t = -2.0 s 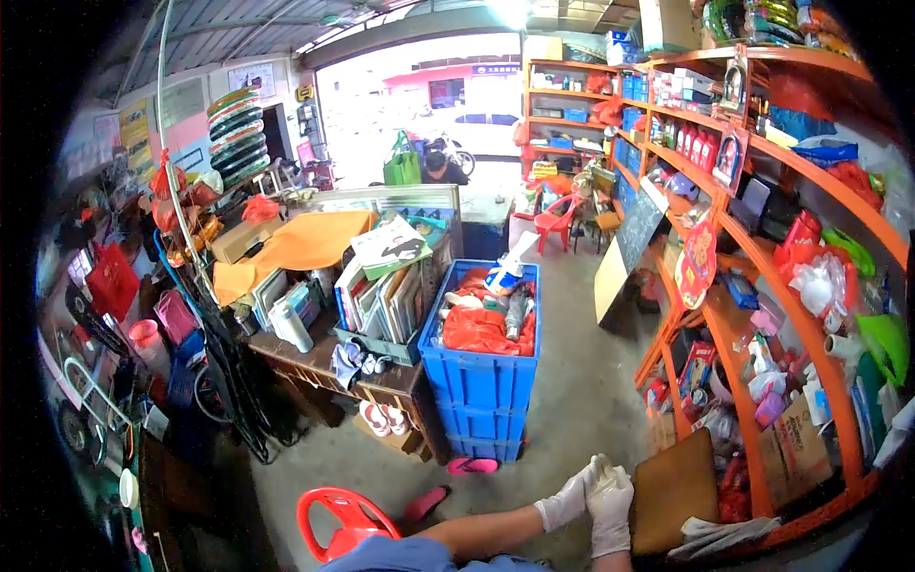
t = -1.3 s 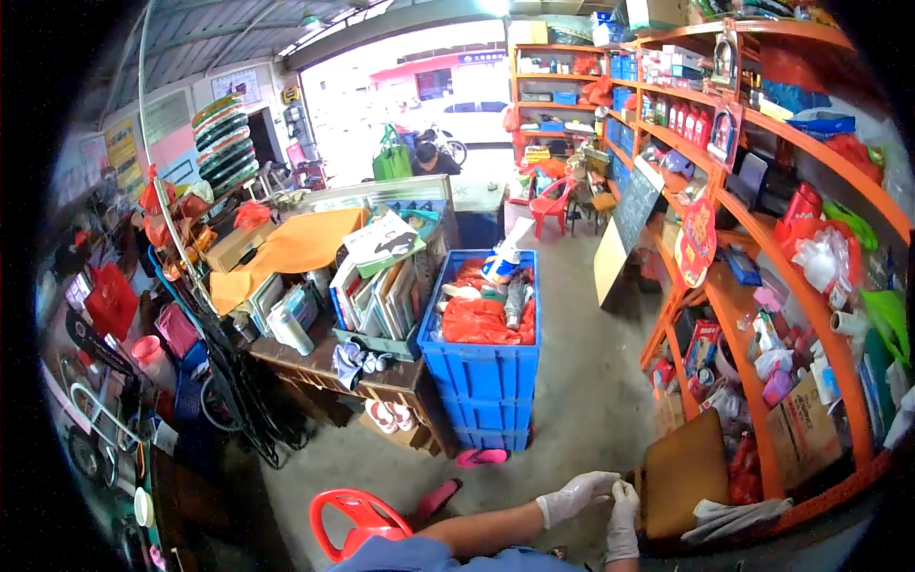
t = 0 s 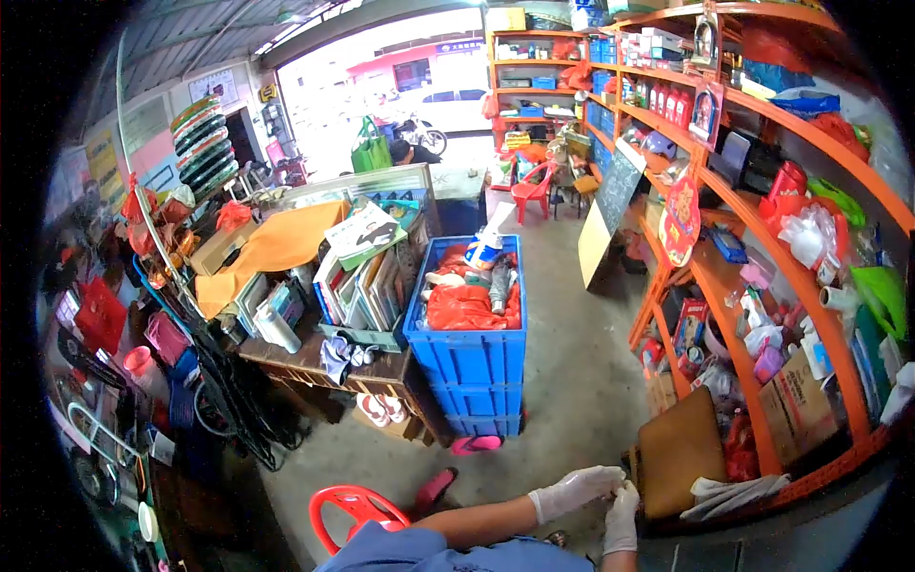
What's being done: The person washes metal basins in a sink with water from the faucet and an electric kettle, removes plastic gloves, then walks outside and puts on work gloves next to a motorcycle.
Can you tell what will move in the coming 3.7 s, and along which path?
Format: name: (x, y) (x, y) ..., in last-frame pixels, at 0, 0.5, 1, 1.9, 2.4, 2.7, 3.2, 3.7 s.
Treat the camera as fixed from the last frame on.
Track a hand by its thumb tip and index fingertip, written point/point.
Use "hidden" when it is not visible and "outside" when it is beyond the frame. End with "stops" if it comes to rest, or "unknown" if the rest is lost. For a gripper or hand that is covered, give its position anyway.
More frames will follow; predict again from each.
white disposable gloves: (623, 488) (613, 488) (621, 490) (623, 487) (622, 481) (626, 479) (629, 466) (586, 438)
left hand: (603, 472)/(622, 472) (607, 479)/(616, 483) (613, 485)/(623, 485) (602, 477)/(610, 475) (610, 479)/(631, 474) (609, 490)/(632, 481) (601, 473)/(617, 463) (576, 430)/(587, 432)
right hand: (619, 478)/(616, 479) (611, 482)/(606, 480) (624, 484)/(615, 485) (625, 479)/(618, 482) (625, 478)/(616, 480) (638, 479)/(626, 480) (639, 460)/(630, 460) (599, 445)/(592, 433)

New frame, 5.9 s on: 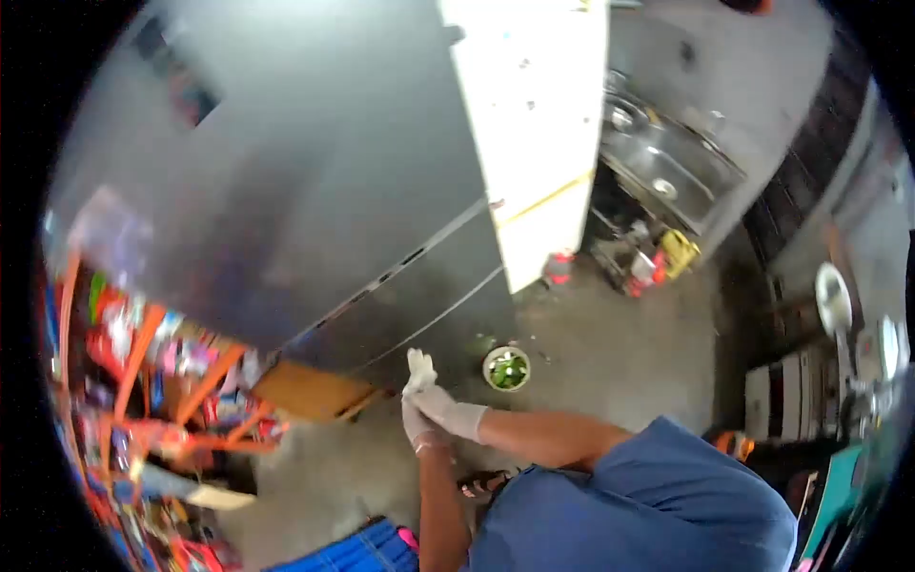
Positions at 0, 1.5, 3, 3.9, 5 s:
white disposable gloves: (419, 369) (609, 275) hidden (642, 246) hidden
left hand: (414, 381)/(426, 371) (629, 290)/(624, 289) (648, 315)/(647, 315) (606, 378)/(603, 380) (529, 410)/(528, 408)
right hand: (405, 388)/(393, 387) (625, 286)/(614, 295) (677, 282)/(681, 281) (654, 259)/(657, 254) (636, 317)/(636, 315)

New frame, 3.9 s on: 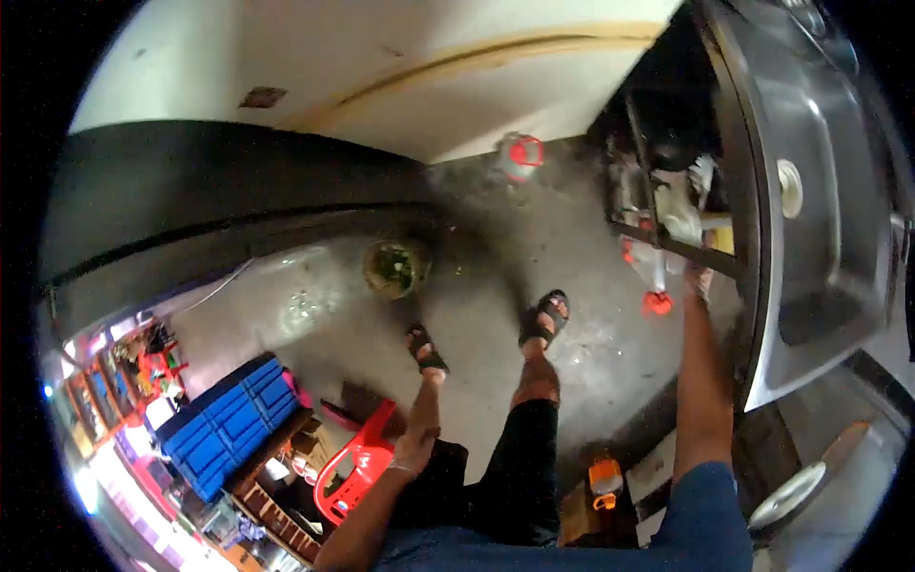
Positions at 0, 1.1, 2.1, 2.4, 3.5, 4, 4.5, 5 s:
left hand: (432, 438)/(433, 430) (309, 436)/(314, 426) (195, 400)/(200, 396) (171, 378)/(173, 374) (177, 394)/(180, 393) (165, 413)/(166, 412) (171, 436)/(172, 435) (177, 448)/(178, 447)
right hand: (683, 260)/(694, 252) (551, 373)/(560, 362) (167, 299)/(169, 299) (146, 288)/(148, 291) (140, 350)/(140, 351) (151, 374)/(153, 374) (153, 416)/(154, 416) (164, 408)/(165, 406)

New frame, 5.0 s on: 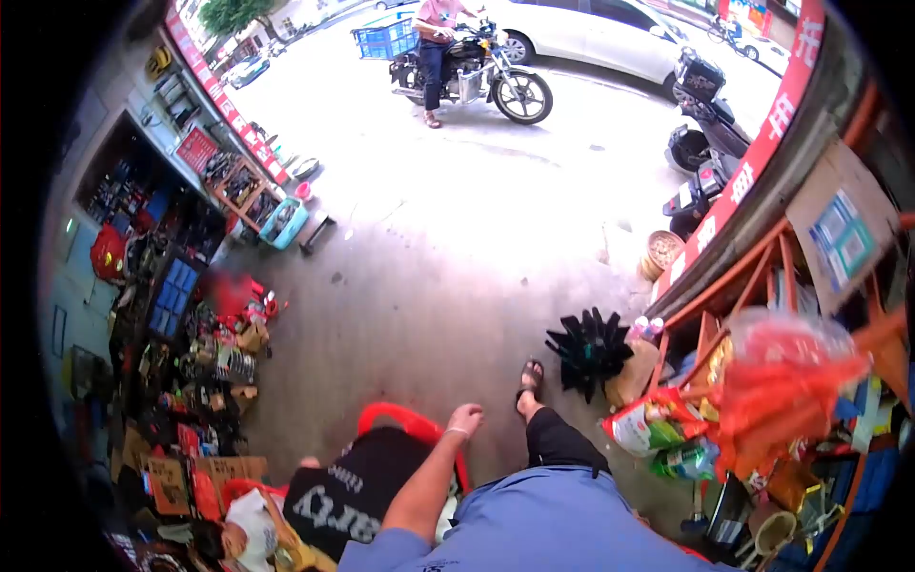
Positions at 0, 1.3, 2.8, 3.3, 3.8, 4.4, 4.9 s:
left hand: (478, 416)/(480, 413) (508, 131)/(511, 134) (570, 91)/(569, 93) (570, 84)/(570, 87) (590, 99)/(590, 102) (590, 106)/(590, 110) (580, 109)/(581, 112)
right hand: (618, 513)/(619, 515) (603, 197)/(604, 200) (632, 96)/(632, 96) (630, 98)/(631, 100) (625, 76)/(625, 78) (626, 81)/(627, 83) (616, 84)/(616, 86)

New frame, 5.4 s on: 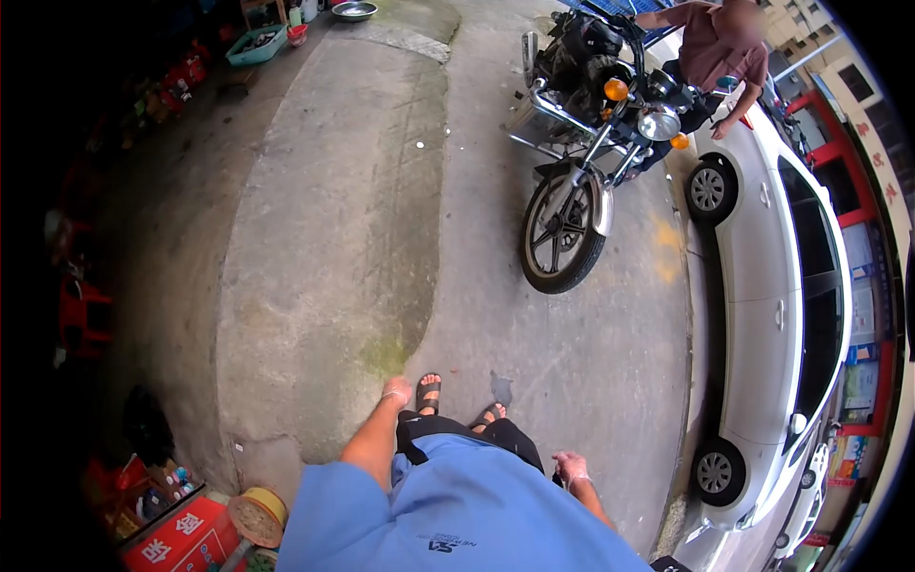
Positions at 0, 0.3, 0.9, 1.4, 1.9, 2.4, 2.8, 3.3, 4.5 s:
left hand: (407, 388)/(408, 387) (424, 386)/(426, 382) (439, 388)/(441, 385) (437, 396)/(440, 392) (430, 401)/(434, 397) (424, 406)/(427, 401) (440, 398)/(440, 394) (447, 396)/(445, 390) (309, 270)/(313, 268)
right hand: (558, 456)/(554, 457) (569, 441)/(564, 443) (570, 456)/(570, 457) (571, 445)/(569, 447) (597, 364)/(606, 342) (564, 460)/(566, 462) (565, 465)/(562, 469) (566, 422)/(564, 425) (475, 269)/(477, 281)

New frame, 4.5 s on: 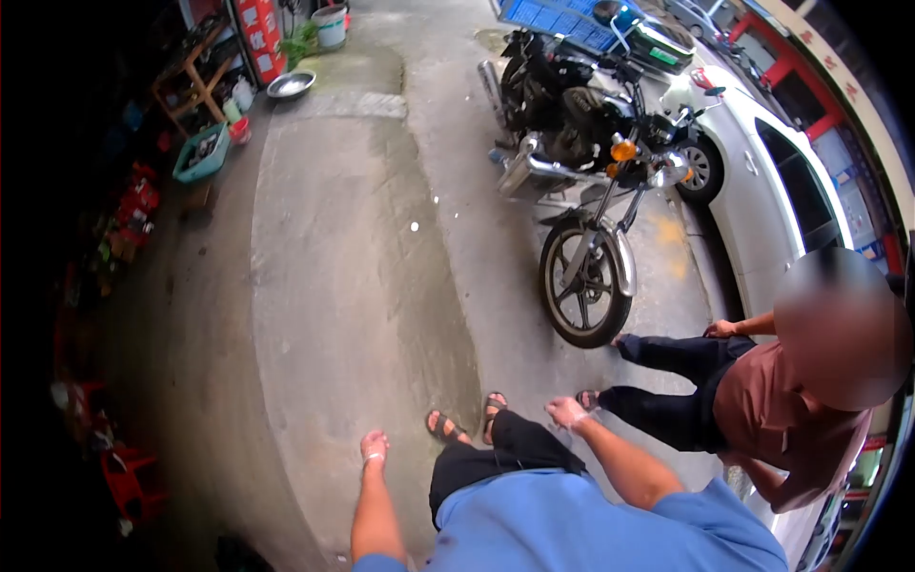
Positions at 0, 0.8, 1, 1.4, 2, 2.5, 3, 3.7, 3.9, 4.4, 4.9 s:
left hand: (383, 437)/(384, 432) (362, 349)/(364, 345) (353, 355)/(356, 351) (318, 351)/(324, 347) (333, 346)/(338, 341) (312, 370)/(318, 366) (305, 370)/(309, 374) (240, 199)/(243, 201) (233, 243)/(237, 249) (204, 135)/(208, 136) (174, 58)/(176, 59)
right hand: (546, 407)/(548, 414) (493, 295)/(494, 303) (487, 302)/(488, 308) (504, 377)/(503, 383) (497, 390)/(494, 399) (457, 330)/(460, 337) (446, 317)/(451, 321) (354, 136)/(357, 139) (330, 128)/(336, 132) (309, 105)/(311, 106) (262, 54)/(263, 57)

